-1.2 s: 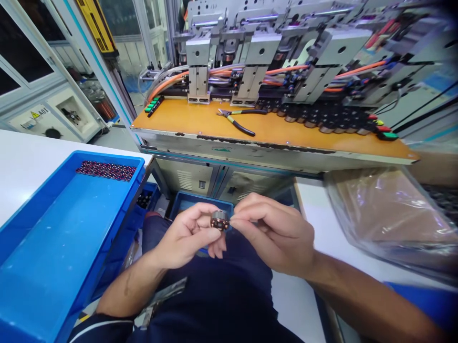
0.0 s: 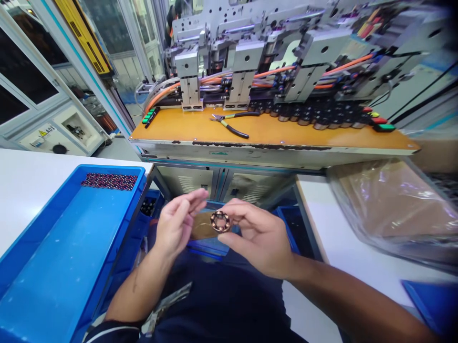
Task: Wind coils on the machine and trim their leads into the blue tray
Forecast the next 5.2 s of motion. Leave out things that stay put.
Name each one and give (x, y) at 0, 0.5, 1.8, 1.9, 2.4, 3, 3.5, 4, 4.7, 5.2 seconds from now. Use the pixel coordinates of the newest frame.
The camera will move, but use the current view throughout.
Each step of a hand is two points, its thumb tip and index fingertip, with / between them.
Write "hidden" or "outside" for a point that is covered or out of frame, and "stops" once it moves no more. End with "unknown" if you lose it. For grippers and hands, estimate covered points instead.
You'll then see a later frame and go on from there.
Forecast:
small copper-wound stator coil: (220, 221) (215, 221) (205, 231) (199, 224) (178, 212) (188, 208) (190, 213) (190, 216) (193, 220) (190, 224)
green and black wire cutters: (230, 122) (230, 122) (230, 122) (230, 122) (228, 131) (228, 246) (223, 245) (222, 245) (233, 250) (227, 251)
left hand: (188, 203)/(193, 198) (222, 234)/(220, 213) (202, 240)/(208, 230) (199, 236)/(204, 227) (179, 222)/(179, 211) (188, 219)/(191, 210) (188, 224)/(191, 214) (189, 225)/(192, 216) (194, 234)/(175, 225) (192, 235)/(176, 229)
right hand: (215, 231)/(216, 219) (221, 230)/(218, 225) (217, 208)/(228, 215) (219, 161)/(222, 157) (225, 144)/(231, 130) (235, 272)/(219, 231) (232, 270)/(212, 228) (227, 265)/(210, 231) (247, 280)/(224, 233) (241, 282)/(218, 237)

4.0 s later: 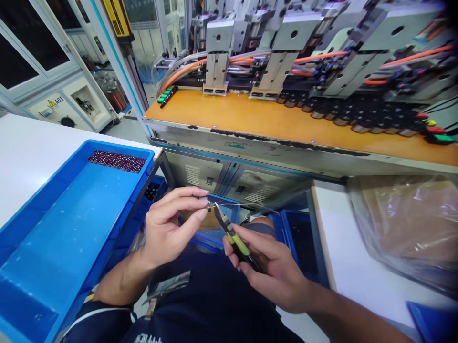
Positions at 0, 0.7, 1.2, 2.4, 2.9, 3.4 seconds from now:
small copper-wound stator coil: (205, 205) (208, 210) (205, 214) (135, 255) (127, 191) (142, 179)
green and black wire cutters: (236, 240) (248, 246) (241, 246) (246, 123) (228, 119) (214, 117)
left hand: (202, 215)/(209, 206) (205, 224)/(191, 212) (203, 225)/(192, 217) (136, 264)/(140, 245) (129, 194)/(129, 189) (143, 180)/(144, 176)
right hand: (237, 260)/(227, 224) (258, 279)/(243, 229) (252, 279)/(238, 231) (245, 129)/(248, 112) unknown

